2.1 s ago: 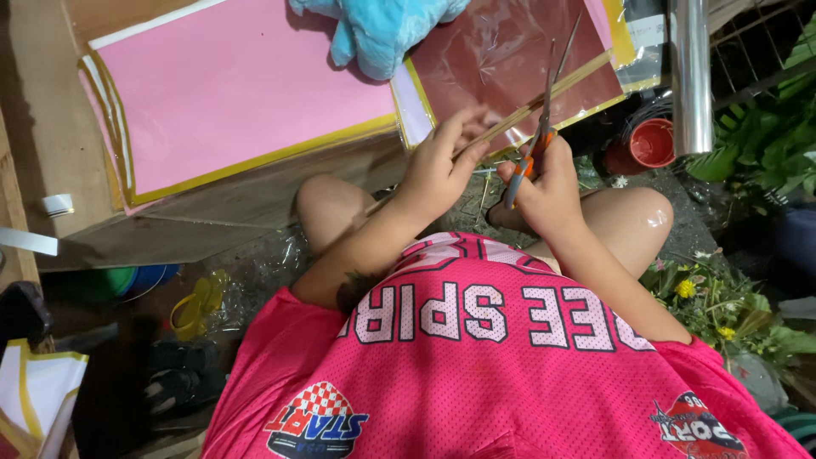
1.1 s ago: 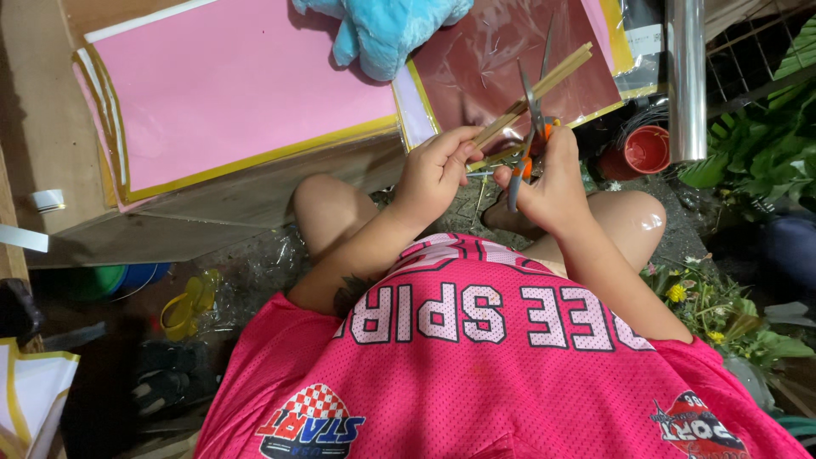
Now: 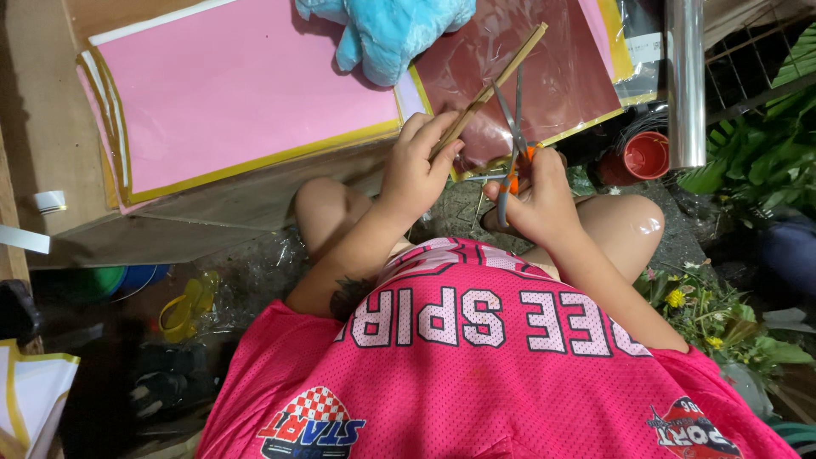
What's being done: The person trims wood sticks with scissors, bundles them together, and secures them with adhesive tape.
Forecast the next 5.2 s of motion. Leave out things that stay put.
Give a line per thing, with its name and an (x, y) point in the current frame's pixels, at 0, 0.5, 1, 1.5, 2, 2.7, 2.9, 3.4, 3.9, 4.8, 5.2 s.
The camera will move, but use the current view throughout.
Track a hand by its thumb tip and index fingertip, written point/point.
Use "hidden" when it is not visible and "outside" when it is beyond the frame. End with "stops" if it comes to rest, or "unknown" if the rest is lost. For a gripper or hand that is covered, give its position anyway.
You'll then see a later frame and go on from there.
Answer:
bundle of thin wooden sticks: (462, 121) (472, 137) (475, 139) (478, 136) (478, 138) (467, 136) (466, 142) (445, 104) (456, 146) (482, 218) (492, 234)
orange-handled scissors: (516, 143) (512, 126) (512, 132) (515, 130) (514, 135) (512, 141) (512, 138) (520, 137) (552, 49) stops
left hand: (460, 138)/(457, 112) (474, 153)/(467, 130) (477, 154)/(471, 133) (477, 153)/(475, 129) (476, 154)/(481, 128) (468, 145)/(470, 122) (469, 150)/(472, 129) (436, 130)/(433, 111) (451, 161)/(452, 144) (494, 221)/(481, 231) (496, 241)/(487, 251)
right hand: (482, 187)/(521, 168) (472, 164)/(508, 151) (471, 168)/(505, 158) (472, 169)/(511, 152) (468, 177)/(510, 162) (481, 183)/(511, 158) (483, 180)/(514, 161) (499, 174)/(527, 165) (535, 82)/(543, 78) (513, 209)/(503, 199) (524, 227)/(512, 228)

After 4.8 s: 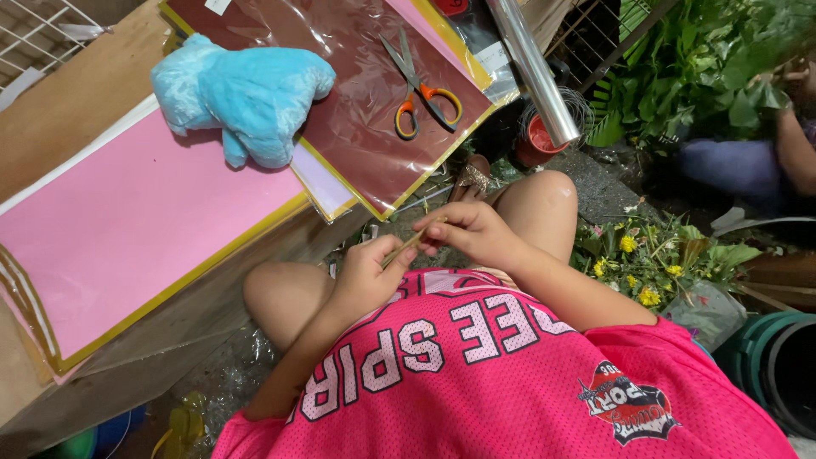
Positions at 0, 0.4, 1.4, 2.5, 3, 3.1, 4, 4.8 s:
bundle of thin wooden sticks: (403, 249) (419, 259) (355, 205) (350, 213) (326, 197) (331, 195) (352, 183) (340, 183)
left hand: (413, 248)/(407, 261) (423, 265)/(420, 276) (371, 198)/(379, 216) (361, 189)/(360, 165) (342, 190)/(337, 168) (348, 188)/(344, 167) (356, 183)/(352, 164) (347, 183)/(348, 171)
right hand: (428, 230)/(416, 224) (444, 242)/(436, 246) (458, 191)/(447, 193) (427, 119)/(432, 100) (394, 120)/(394, 105) (382, 142)/(375, 123) (377, 157)/(380, 158) (426, 134)/(422, 111)

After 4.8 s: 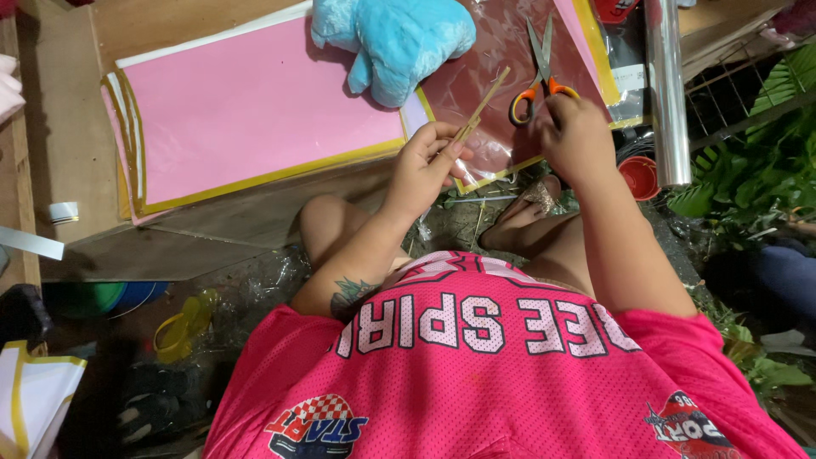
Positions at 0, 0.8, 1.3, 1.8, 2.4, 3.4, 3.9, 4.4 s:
bundle of thin wooden sticks: (454, 142) (446, 146) (440, 145) (444, 148) (440, 147) (455, 150) (482, 154) (487, 171)
orange-handled scissors: (543, 74) (542, 171) (504, 191) (508, 210) (508, 206) (511, 190) (543, 171) (537, 157)
left hand: (462, 144)/(464, 134) (490, 137)/(486, 117) (487, 143)/(476, 119) (474, 167)/(497, 146) (473, 166)/(489, 155) (469, 162)/(468, 127) (494, 157)/(500, 128) (497, 171)/(509, 150)
right hand: (542, 130)/(547, 107) (599, 229)/(500, 181) (497, 261)/(475, 182) (583, 256)/(467, 224) (580, 249)/(468, 223) (488, 227)/(496, 167) (508, 205)/(537, 140) (496, 199)/(533, 143)

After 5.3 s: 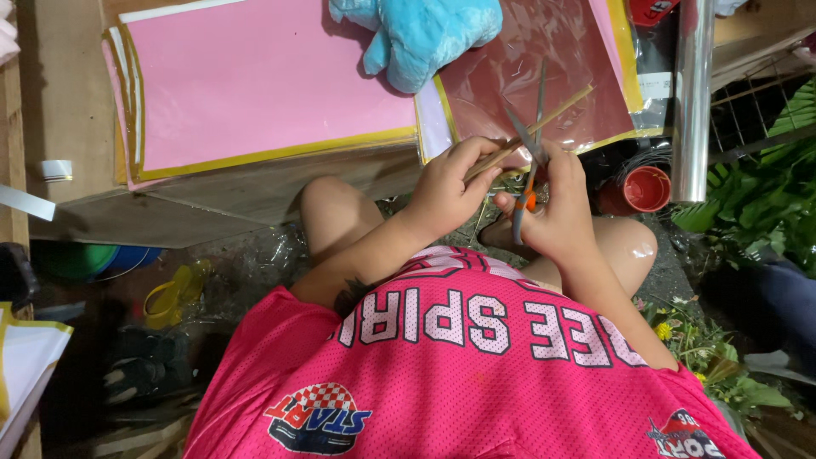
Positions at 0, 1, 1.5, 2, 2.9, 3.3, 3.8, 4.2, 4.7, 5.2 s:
bundle of thin wooden sticks: (485, 166) (482, 166) (478, 157) (484, 164) (480, 164) (479, 164) (438, 141) (421, 167) (404, 232) (393, 238)
orange-handled scissors: (534, 159) (537, 150) (535, 152) (536, 152) (532, 153) (527, 156) (553, 99) (550, 84) stops
left hand: (499, 166)/(503, 145) (498, 165)/(502, 144) (492, 156)/(493, 139) (498, 164)/(500, 147) (498, 165)/(493, 149) (491, 163)/(488, 149) (451, 142)/(446, 125) (447, 159)/(447, 141) (450, 236)/(452, 233) (440, 246)/(439, 249)
right hand: (489, 200)/(536, 142) (491, 188)/(537, 137) (486, 192)/(534, 129) (492, 186)/(538, 142) (485, 194)/(533, 136) (484, 195)/(528, 138) (543, 119)/(565, 99) (506, 129)/(506, 94) (491, 237)/(482, 222) (461, 240)/(457, 243)

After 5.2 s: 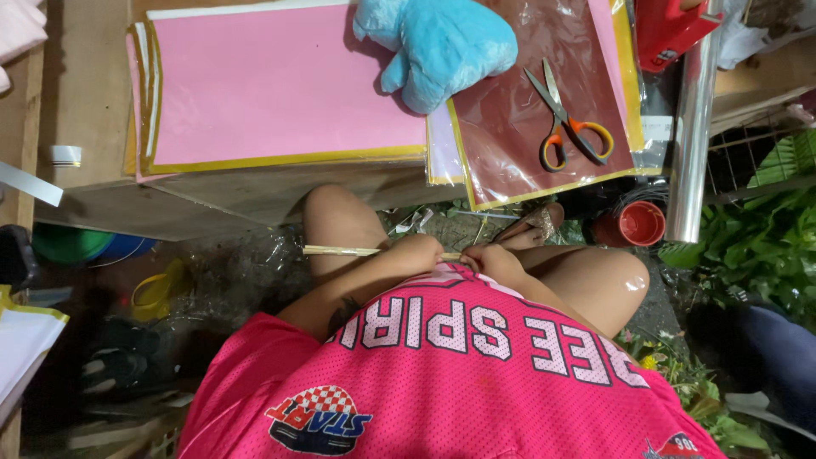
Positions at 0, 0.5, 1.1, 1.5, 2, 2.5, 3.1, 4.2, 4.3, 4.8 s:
bundle of thin wooden sticks: (395, 252) (393, 252) (451, 234) (435, 193) (436, 189) (432, 183) (444, 185) (420, 190) (432, 189) (417, 154)
orange-handled scissors: (562, 117) (562, 117) (562, 117) (562, 117) (562, 121) (560, 122) (525, 209) (504, 213) (520, 206) (586, 126)
left hand: (441, 265)/(439, 268) (440, 265)/(435, 268) (468, 240)/(480, 237) (455, 190)/(463, 171) (452, 188)/(460, 166) (435, 186)/(451, 162) (452, 181)/(474, 158) (443, 198)/(461, 188) (436, 188)/(461, 175) (423, 165)/(426, 144)
right hand: (462, 261)/(458, 263) (463, 262)/(461, 263) (522, 231)/(514, 239) (502, 243)/(498, 234) (553, 169)/(575, 139) (557, 164)/(576, 132) (494, 275)/(522, 196) (488, 258)/(506, 206) (500, 242)/(516, 203) (570, 158)/(599, 126)

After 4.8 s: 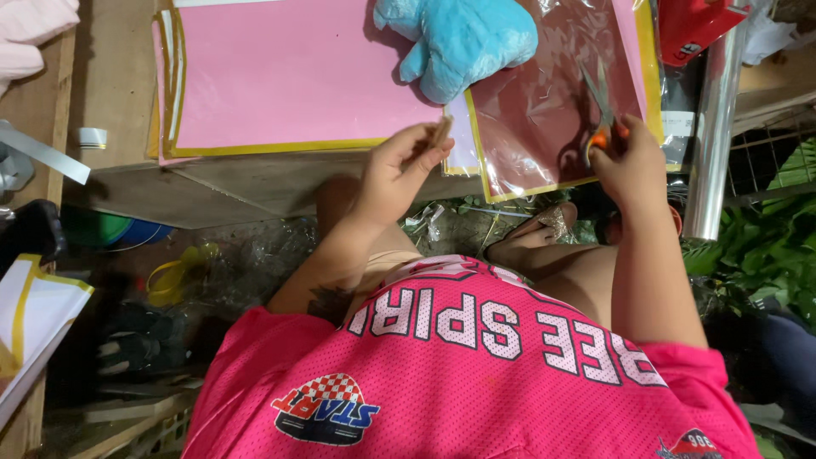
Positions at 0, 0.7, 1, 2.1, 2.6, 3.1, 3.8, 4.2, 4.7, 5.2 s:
bundle of thin wooden sticks: (436, 138) (489, 148) (603, 124) (569, 181) (519, 152) (491, 166) (466, 162) (469, 163) (463, 163) (463, 162)
orange-handled scissors: (606, 117) (601, 96) (601, 96) (601, 96) (601, 96) (603, 100) (570, 170) (569, 173) (571, 172) (574, 180)
blue plush toy: (458, 38) (458, 38) (458, 38) (486, 65) stops
left hand: (441, 150)/(446, 128) (488, 187)/(457, 183) (505, 186)/(517, 170) (467, 113)/(465, 127) (517, 160)/(536, 160) (500, 168)/(510, 143) (511, 159)/(514, 130) (517, 164)/(522, 136) (513, 160)/(521, 140) (511, 158)/(523, 141)
right hand: (587, 150)/(618, 118) (522, 174)/(478, 156) (580, 162)/(570, 145) (553, 224)/(536, 199) (524, 191)/(520, 183) (595, 137)/(626, 117) (516, 224)/(571, 145) (520, 218)/(573, 154) (526, 217)/(577, 160) (534, 219)/(581, 164)

